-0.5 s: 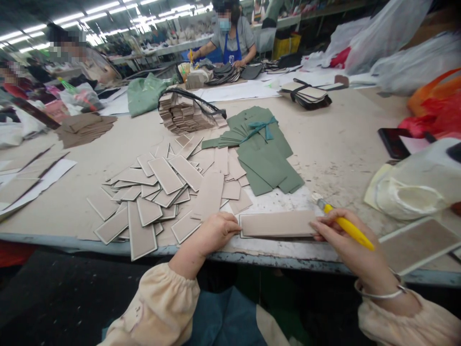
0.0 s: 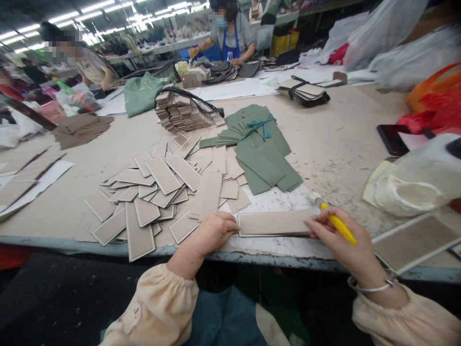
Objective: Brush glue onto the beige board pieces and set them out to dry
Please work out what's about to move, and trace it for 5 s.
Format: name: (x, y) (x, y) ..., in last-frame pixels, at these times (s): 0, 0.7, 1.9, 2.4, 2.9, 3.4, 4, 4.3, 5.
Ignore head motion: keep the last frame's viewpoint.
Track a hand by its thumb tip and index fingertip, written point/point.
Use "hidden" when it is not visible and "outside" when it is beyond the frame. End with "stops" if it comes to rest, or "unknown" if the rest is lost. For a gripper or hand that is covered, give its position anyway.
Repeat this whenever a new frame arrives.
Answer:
yellow-handled glue brush: (333, 219) (330, 219) (327, 218) (327, 218) (326, 218) (325, 218) (324, 218) (327, 218) (281, 233)
right hand: (307, 221)/(317, 219) (306, 223)/(315, 221) (306, 223)/(314, 223) (308, 222)/(314, 223) (308, 222)/(313, 221) (310, 222)/(313, 223) (309, 223)/(310, 222) (312, 223)/(313, 221) (268, 254)/(274, 237)

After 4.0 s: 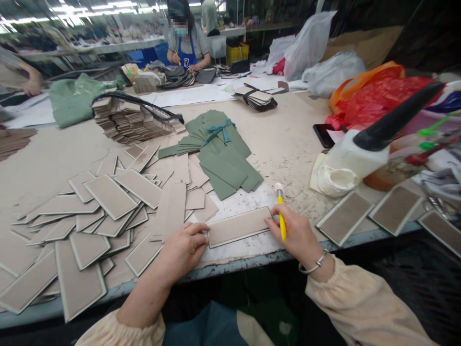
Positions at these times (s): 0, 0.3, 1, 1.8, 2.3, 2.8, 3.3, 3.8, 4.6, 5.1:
yellow-handled glue brush: (282, 212) (284, 212) (249, 234) (261, 230) (264, 228) (271, 222) (292, 210) (298, 210) (296, 206) (328, 196)
beige rectangular board: (239, 226) (239, 227) (236, 228) (237, 226) (239, 225) (242, 227) (235, 221) (240, 228) (157, 199) (113, 184)
green strip with cream backing: (239, 230) (239, 230) (239, 230) (239, 230) (239, 230) (241, 233) (238, 226) (241, 233) (151, 199) (113, 184)
left hand: (204, 243)/(208, 248) (203, 242)/(208, 247) (204, 241)/(208, 246) (243, 270)/(239, 232) (233, 252)/(237, 234) (231, 246)/(222, 222) (222, 237)/(221, 241) (219, 240)/(217, 252) unknown
right hand: (271, 219)/(272, 218) (273, 219)/(274, 217) (240, 259)/(243, 241) (250, 243)/(254, 234) (254, 244)/(256, 231) (259, 233)/(261, 225) (272, 214)/(278, 212) (274, 210)/(281, 211) (276, 209)/(281, 208) unknown

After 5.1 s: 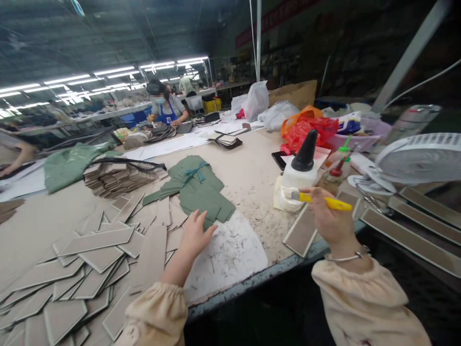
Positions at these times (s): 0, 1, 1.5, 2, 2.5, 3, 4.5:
yellow-handled glue brush: (275, 216) (314, 193) (314, 196) (276, 220) (221, 257) (211, 263) (214, 270)
green strip with cream backing: (200, 204) (215, 202) (189, 218) (212, 255) (211, 266) stops
left hand: (213, 225)/(205, 212) (195, 208)/(198, 202) (161, 236)/(154, 230) (193, 275)/(184, 267) (183, 288)/(190, 281) (185, 296)/(191, 297) (189, 294)/(189, 302)

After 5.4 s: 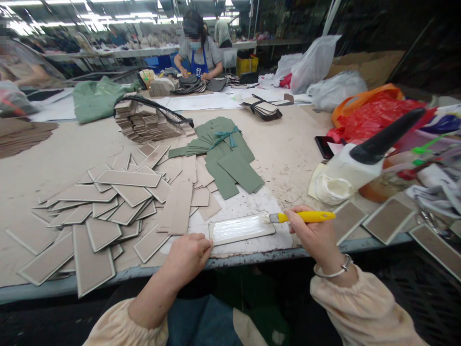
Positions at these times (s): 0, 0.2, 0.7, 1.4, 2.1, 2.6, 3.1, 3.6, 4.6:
yellow-handled glue brush: (296, 217) (288, 218) (296, 219) (291, 221) (290, 216) (287, 209) (292, 209) (296, 212) (302, 209)
beige rectangular board: (176, 207) (176, 207) (176, 207) (176, 207) (178, 206) (231, 220) (235, 220) (243, 224) (249, 221)
left hand: (209, 246)/(207, 253) (209, 246)/(207, 253) (209, 247)/(205, 255) (209, 245)/(207, 251) (175, 222)/(169, 208) (195, 237)/(205, 237) (202, 232)/(206, 222) (211, 234)/(212, 232) (202, 237)/(209, 236)
right hand: (288, 211)/(286, 217) (283, 212)/(281, 218) (285, 213)/(284, 220) (279, 216)/(279, 221) (278, 216)/(275, 207) (274, 213)/(274, 209) (272, 216)/(281, 211) (277, 213)/(284, 210) (279, 210)/(291, 206)

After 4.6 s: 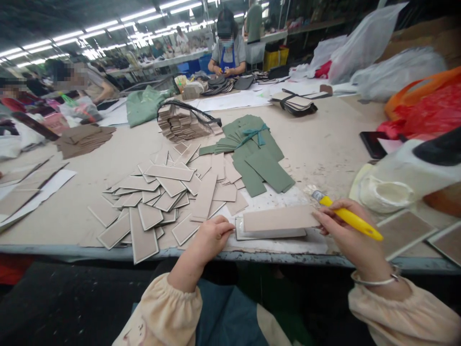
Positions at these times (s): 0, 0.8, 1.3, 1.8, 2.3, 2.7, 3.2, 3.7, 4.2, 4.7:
yellow-handled glue brush: (343, 212) (322, 214) (321, 215) (318, 215) (318, 215) (316, 215) stops
beige rectangular board: (279, 219) (272, 225) (271, 224) stops
left hand: (231, 229)/(237, 229) (233, 234)/(240, 238) (233, 235)/(238, 239) (234, 235)/(239, 239) (234, 236)/(238, 240) (234, 236)/(238, 240) (239, 236)/(239, 239) stops
right hand: (315, 211)/(328, 208) (301, 216)/(310, 213) (300, 216)/(309, 212) (301, 216)/(308, 214) (300, 218)/(308, 215) (300, 218)/(307, 216) (302, 220)/(305, 217) stops

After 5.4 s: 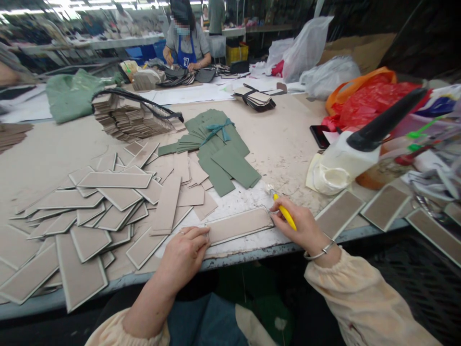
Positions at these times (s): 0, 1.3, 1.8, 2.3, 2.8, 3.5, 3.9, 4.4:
beige rectangular board: (239, 225) (240, 225) (240, 226) (241, 224) (241, 225) (242, 226) (222, 231) (216, 231)
left hand: (208, 241)/(212, 244) (208, 241)/(209, 232) (208, 242)/(209, 232) (208, 243)/(207, 228) (208, 247)/(207, 226) (219, 236)/(221, 226) (269, 237)/(271, 221) (258, 233)/(260, 220)

